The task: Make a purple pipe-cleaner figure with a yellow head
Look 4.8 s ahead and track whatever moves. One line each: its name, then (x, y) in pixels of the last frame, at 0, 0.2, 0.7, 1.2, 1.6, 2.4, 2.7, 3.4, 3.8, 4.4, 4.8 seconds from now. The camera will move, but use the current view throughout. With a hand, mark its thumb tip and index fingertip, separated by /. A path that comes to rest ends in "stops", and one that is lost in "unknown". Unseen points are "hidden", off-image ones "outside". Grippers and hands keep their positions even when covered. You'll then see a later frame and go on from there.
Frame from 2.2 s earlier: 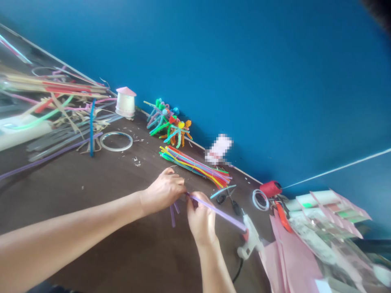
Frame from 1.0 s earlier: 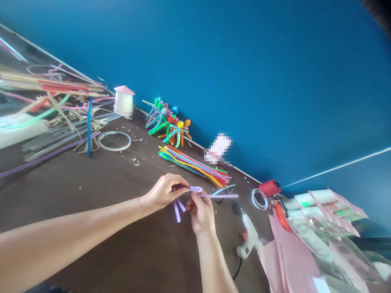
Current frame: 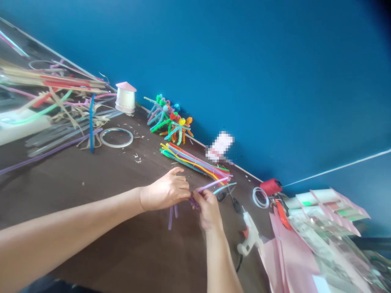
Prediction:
purple pipe-cleaner figure with yellow head: (191, 198) (192, 199) (187, 179) (183, 187) (185, 192) (184, 182) (185, 184) (184, 191) (186, 182) (185, 181) (186, 185)
left hand: (189, 193)/(185, 200) (189, 194)/(187, 200) (186, 168)/(186, 165) (190, 193)/(189, 190) (189, 199)/(188, 195) (187, 181)/(184, 180) (184, 184)/(184, 183) (187, 197)/(185, 192) (189, 183)/(185, 181) (188, 181)/(186, 181) (188, 187)/(186, 186)
right hand: (193, 191)/(193, 194) (194, 191)/(193, 198) (200, 189)/(199, 193) (193, 193)/(192, 199) (194, 194)/(195, 193) (189, 192)/(186, 185) (192, 193)/(188, 189) (195, 192)/(195, 194) (193, 189)/(193, 193) (189, 191)/(184, 189) (195, 192)/(192, 189)

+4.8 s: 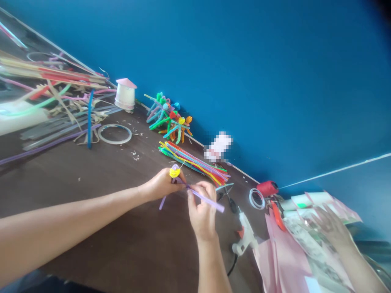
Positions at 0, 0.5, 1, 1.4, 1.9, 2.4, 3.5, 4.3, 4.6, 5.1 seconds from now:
purple pipe-cleaner figure with yellow head: (184, 184) (183, 185) (183, 191) (184, 181) (185, 185) (183, 178) (184, 181) (188, 182) (191, 183) (194, 181)
left hand: (186, 186)/(184, 184) (187, 186)/(184, 184) (187, 196)/(187, 193) (188, 179)/(184, 178) (185, 185)/(185, 185) (186, 177)/(183, 176) (188, 183)/(185, 181) (185, 172)/(190, 177) (185, 185)/(194, 179) (187, 185)/(195, 172)
right hand: (192, 191)/(189, 188) (192, 190)/(188, 191) (194, 192)/(194, 193) (190, 187)/(187, 190) (193, 193)/(189, 190) (191, 192)/(195, 180) (192, 187)/(190, 189) (198, 186)/(195, 190) (200, 185)/(197, 189) (201, 185)/(199, 187)

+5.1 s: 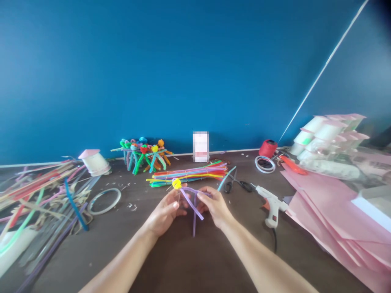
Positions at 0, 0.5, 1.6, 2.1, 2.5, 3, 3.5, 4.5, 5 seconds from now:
purple pipe-cleaner figure with yellow head: (188, 194) (185, 196) (182, 201) (184, 195) (181, 203) (184, 205) (181, 201) (187, 208) (185, 211)
left hand: (181, 204)/(186, 185) (178, 194)/(186, 187) (184, 197)/(189, 194) (168, 195)/(186, 188) (183, 198)/(188, 200) (184, 204)/(186, 202) (181, 198)/(180, 198) (187, 210)/(187, 209) (183, 212)/(184, 209)
right hand: (197, 193)/(198, 195) (193, 196)/(195, 199) (191, 203)/(190, 207) (197, 196)/(197, 199) (191, 204)/(191, 208) (191, 203)/(194, 210) (194, 202)/(189, 192) (192, 201)/(194, 204) (192, 204)/(195, 205)

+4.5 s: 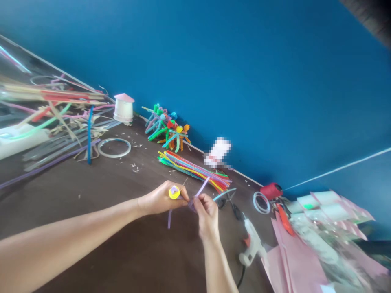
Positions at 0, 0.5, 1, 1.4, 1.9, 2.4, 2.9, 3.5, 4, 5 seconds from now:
purple pipe-cleaner figure with yellow head: (186, 201) (185, 203) (185, 191) (184, 192) (186, 199) (186, 203) (185, 192) (186, 197) (186, 208) (187, 203)
left hand: (187, 204)/(186, 203) (186, 205)/(185, 201) (187, 190)/(185, 188) (186, 191)/(184, 191) (187, 203)/(189, 199) (190, 208)/(188, 205) (189, 192)/(186, 190) (188, 198)/(187, 198) (188, 213)/(186, 210) (188, 206)/(187, 204)
right hand: (194, 198)/(193, 201) (194, 202)/(194, 203) (188, 197)/(186, 200) (188, 203)/(183, 198) (193, 200)/(192, 200) (195, 200)/(194, 201) (189, 197)/(186, 200) (193, 202)/(190, 200) (193, 203)/(194, 202) (194, 200)/(194, 201)

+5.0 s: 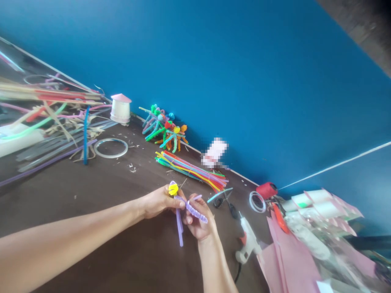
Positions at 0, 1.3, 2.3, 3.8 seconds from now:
purple pipe-cleaner figure with yellow head: (184, 203) (185, 206) (182, 189) (182, 192)
left hand: (185, 205)/(184, 203) (185, 209)/(184, 208) (185, 191)/(184, 190) (184, 191)/(184, 190)
right hand: (191, 199)/(191, 201) (192, 199)/(192, 201) (179, 201)/(176, 204) (184, 203)/(180, 203)

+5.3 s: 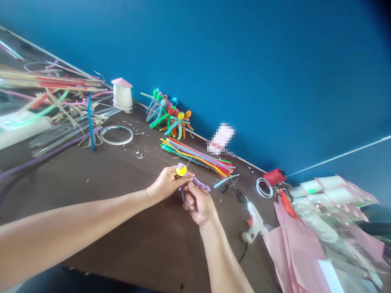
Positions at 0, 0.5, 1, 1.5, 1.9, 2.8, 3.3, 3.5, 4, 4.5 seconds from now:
purple pipe-cleaner figure with yellow head: (191, 179) (190, 175) (192, 178) (191, 179) (190, 180) (189, 179) (190, 183) (190, 189) (189, 184) (192, 189)
left hand: (192, 178)/(192, 176) (191, 174)/(191, 173) (194, 180)/(193, 181) (192, 180)/(191, 180) (193, 181)/(194, 181) (190, 180)/(192, 181) (190, 185)/(190, 185) (191, 191)/(190, 190) (192, 187)/(188, 188) (192, 191)/(192, 190)
right hand: (191, 182)/(187, 190) (193, 184)/(188, 189) (196, 180)/(187, 190) (194, 181)/(185, 191) (191, 183)/(183, 190) (198, 183)/(196, 182) (197, 183)/(194, 188) (195, 184)/(195, 195) (194, 186)/(192, 189) (195, 186)/(196, 188)

